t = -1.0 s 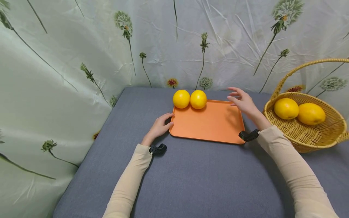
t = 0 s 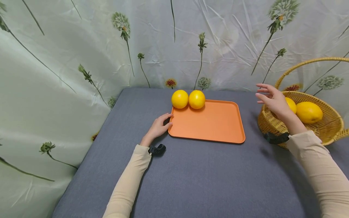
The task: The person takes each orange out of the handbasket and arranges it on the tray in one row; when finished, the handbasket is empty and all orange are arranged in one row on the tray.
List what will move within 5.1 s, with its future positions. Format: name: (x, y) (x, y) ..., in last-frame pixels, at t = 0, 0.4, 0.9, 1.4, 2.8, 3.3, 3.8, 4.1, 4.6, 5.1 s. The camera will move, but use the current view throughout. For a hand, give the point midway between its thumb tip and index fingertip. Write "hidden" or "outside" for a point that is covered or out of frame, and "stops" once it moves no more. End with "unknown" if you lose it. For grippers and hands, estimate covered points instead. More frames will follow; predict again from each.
yellow-orange fruit: (290, 105) (290, 105) (290, 105) (290, 105) (282, 108) (284, 107) (287, 105) (288, 104) (287, 104) (284, 103)
right hand: (256, 89) (271, 90) (284, 89) (285, 92) (278, 105) (279, 103) (282, 101) (284, 100) (284, 100) (279, 99)

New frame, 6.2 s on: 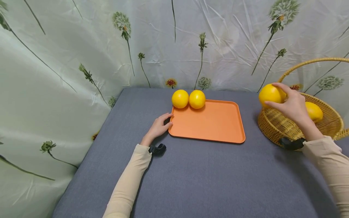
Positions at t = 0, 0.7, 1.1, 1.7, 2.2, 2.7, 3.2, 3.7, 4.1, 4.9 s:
yellow-orange fruit: (271, 96) (255, 96) (246, 96) (237, 98) (228, 100) (222, 102) (220, 101) (218, 100) (214, 100) (214, 100)
right hand: (269, 92) (252, 92) (244, 93) (236, 94) (225, 96) (219, 97) (220, 97) (218, 96) stops

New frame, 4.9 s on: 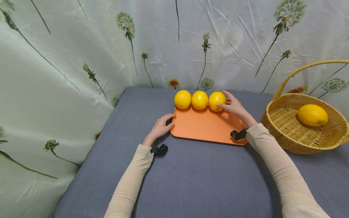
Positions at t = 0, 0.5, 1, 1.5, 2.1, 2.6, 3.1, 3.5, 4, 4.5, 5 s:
right hand: (219, 97) (227, 97) (239, 97) (249, 95) (268, 93) (280, 93) (296, 93) (310, 96) (313, 101) unknown

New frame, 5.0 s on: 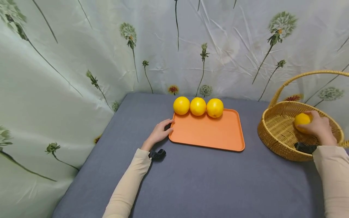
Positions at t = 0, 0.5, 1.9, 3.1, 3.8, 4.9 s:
yellow-orange fruit: (304, 123) (306, 123) (304, 117) (299, 111) (282, 106) (248, 105)
right hand: (305, 119) (307, 119) (303, 109) (299, 106) (287, 101) (249, 100)

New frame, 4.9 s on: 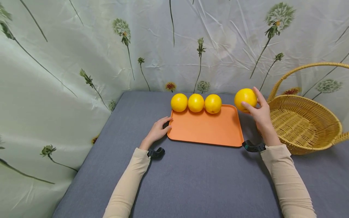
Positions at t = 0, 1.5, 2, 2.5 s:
yellow-orange fruit: (246, 101) (231, 107) stops
right hand: (247, 95) (229, 103) stops

